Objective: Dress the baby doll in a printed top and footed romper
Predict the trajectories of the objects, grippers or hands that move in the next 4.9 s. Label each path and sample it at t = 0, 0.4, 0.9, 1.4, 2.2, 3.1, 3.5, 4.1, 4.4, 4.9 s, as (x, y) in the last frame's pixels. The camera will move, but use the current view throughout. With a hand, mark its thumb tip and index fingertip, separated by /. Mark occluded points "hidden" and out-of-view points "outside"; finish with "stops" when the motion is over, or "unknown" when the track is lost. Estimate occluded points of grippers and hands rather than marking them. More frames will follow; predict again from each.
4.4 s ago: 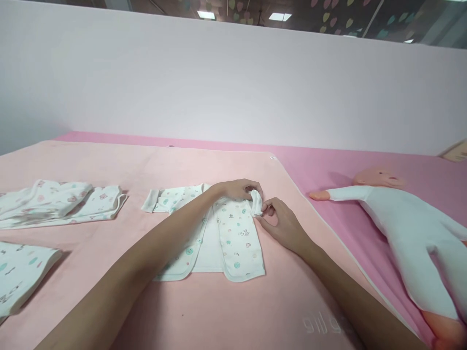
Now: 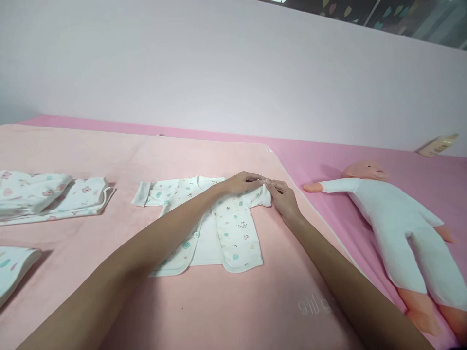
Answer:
left hand: (266, 183)/(269, 183) (262, 182)/(267, 180) (263, 184)/(266, 182) (261, 183)/(263, 182) (255, 183)/(261, 179) (226, 196)/(212, 192) (228, 191)/(216, 191) unknown
right hand: (266, 180)/(264, 185) (260, 187)/(260, 193) (260, 201)/(258, 198) (261, 202)/(260, 198) (266, 194)/(262, 179) (221, 265)/(233, 261) (214, 271)/(231, 266) (276, 235)/(286, 252) (301, 244)/(311, 258) (244, 272)/(236, 232)

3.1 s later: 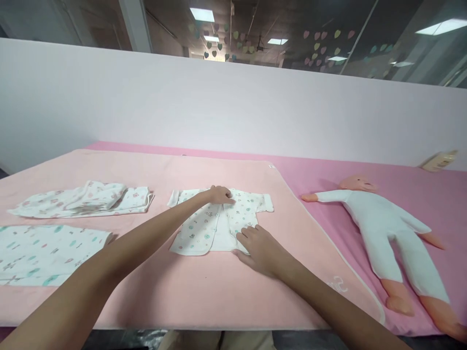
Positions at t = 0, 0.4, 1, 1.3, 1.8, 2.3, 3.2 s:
right hand: (233, 249)/(242, 248) (228, 252)/(241, 252) (273, 226)/(281, 240) (294, 237)/(302, 248) (250, 252)/(244, 226) (206, 242)/(216, 248) (166, 220)/(173, 224)

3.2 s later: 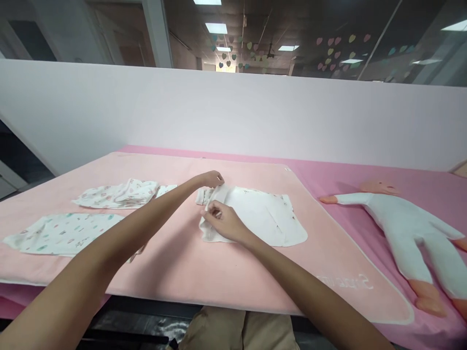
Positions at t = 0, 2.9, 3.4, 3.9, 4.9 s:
white printed baby top: (249, 215) (238, 215) (238, 215) (236, 216) (233, 219)
baby doll with white cloth body: (398, 219) (285, 212) (257, 207) (252, 203) (253, 204)
left hand: (222, 183)/(222, 184) (239, 190)/(237, 185) (214, 192)/(216, 184) unknown
right hand: (204, 212)/(209, 217) (315, 199)/(314, 196) (279, 198)/(278, 186) (224, 194)/(222, 189) (231, 191)/(232, 192)

